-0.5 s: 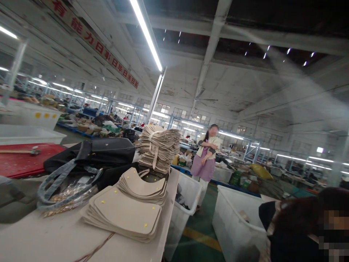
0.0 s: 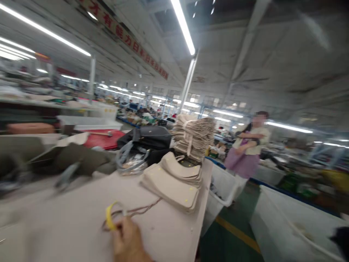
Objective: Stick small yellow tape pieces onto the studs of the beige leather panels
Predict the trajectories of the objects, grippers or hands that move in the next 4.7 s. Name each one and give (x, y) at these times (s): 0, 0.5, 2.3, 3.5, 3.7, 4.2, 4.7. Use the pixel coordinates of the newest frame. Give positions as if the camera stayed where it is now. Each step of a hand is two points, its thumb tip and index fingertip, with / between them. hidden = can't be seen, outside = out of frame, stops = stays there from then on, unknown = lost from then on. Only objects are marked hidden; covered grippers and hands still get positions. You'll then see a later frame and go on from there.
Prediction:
yellow tape roll: (115, 215) outside hidden hidden hidden hidden hidden
right hand: (109, 236)/(107, 231) outside unknown

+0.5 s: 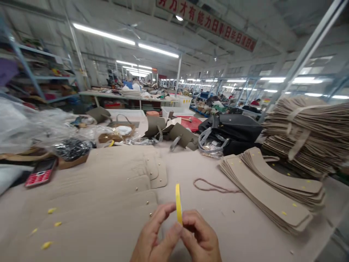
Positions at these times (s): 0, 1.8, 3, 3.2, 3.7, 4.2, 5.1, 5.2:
yellow tape roll: (179, 205) outside (115, 258) (116, 259) (116, 258) (115, 259) (109, 255) (111, 255)
right hand: (179, 230)/(177, 232) outside (153, 256)/outside (152, 257)/outside (153, 249)/outside (151, 253)/(149, 248) (152, 252)/(150, 257) (151, 252)/(149, 246)

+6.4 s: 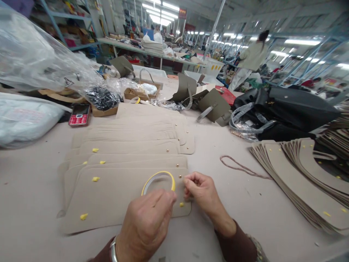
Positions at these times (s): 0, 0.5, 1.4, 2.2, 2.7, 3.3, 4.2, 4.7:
yellow tape roll: (159, 186) (155, 179) (155, 178) (151, 200) (150, 194) (153, 181) stops
small yellow tape piece: (184, 179) (178, 176) (178, 173) hidden hidden (179, 220) stops
small yellow tape piece: hidden hidden hidden hidden (170, 198) (183, 174) (178, 171) (179, 173)
left hand: (170, 199)/(175, 203) (167, 191)/(169, 194) (166, 190)/(169, 194) (164, 217)/(168, 195) (164, 203)/(168, 207) (168, 195)/(171, 196) (164, 191)/(167, 193) (164, 190)/(166, 194)
right hand: (182, 179)/(183, 184) (180, 176)/(178, 180) (180, 173)/(178, 178) (175, 211)/(168, 215) (176, 202)/(170, 203) (185, 173)/(185, 172) (179, 172)/(178, 172) (183, 171)/(182, 173)

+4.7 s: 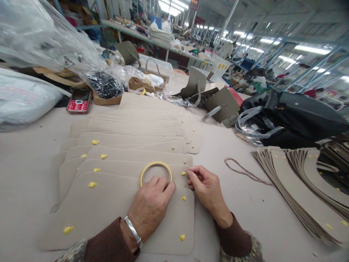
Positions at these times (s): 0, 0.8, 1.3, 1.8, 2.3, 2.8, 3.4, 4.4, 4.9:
yellow tape roll: (156, 177) (159, 186) (158, 198) (153, 206) (150, 196) (150, 196) (149, 197) (147, 193) (157, 203)
beige studded leather panel: (131, 170) (131, 178) (132, 174) (132, 174) (132, 174) (132, 174) (132, 174) (126, 182) (122, 191)
small yellow tape piece: hidden hidden hidden (185, 230) (187, 209) (182, 204) (182, 206) (192, 223) hidden
left hand: (167, 190)/(170, 194) (171, 203)/(181, 195) (173, 217)/(180, 196) (172, 217)/(174, 223) (161, 215)/(165, 219) (161, 215)/(166, 218) (159, 216)/(166, 217) (157, 210)/(165, 196) (171, 217)/(175, 192)
right hand: (189, 172)/(187, 173) (188, 175)/(185, 172) (182, 212)/(175, 217) (184, 215)/(179, 221) (187, 202)/(186, 205) (185, 199)/(182, 199) (186, 202)/(183, 206) (198, 180)/(186, 170) (187, 209)/(181, 201)

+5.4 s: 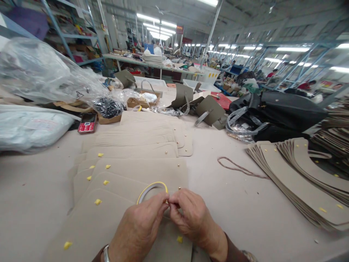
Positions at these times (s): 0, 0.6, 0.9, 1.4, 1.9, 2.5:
yellow tape roll: (153, 196) (155, 186) (152, 183) (154, 184) (151, 182) (152, 179)
beige studded leather panel: (135, 170) (135, 170) (135, 170) (135, 170) (135, 170) (128, 175)
small yellow tape piece: hidden (171, 191) (180, 183) (178, 185) (178, 187) hidden
left hand: (165, 205)/(172, 203) (166, 195)/(171, 198) (166, 194)/(168, 200) (165, 196)/(167, 199) (163, 191)/(164, 195) (161, 190)/(169, 185)
right hand: (174, 203)/(170, 209) (172, 189)/(172, 194) (181, 182)/(181, 187) (180, 185)/(178, 191) (183, 189)/(182, 193) (179, 198)/(179, 205)

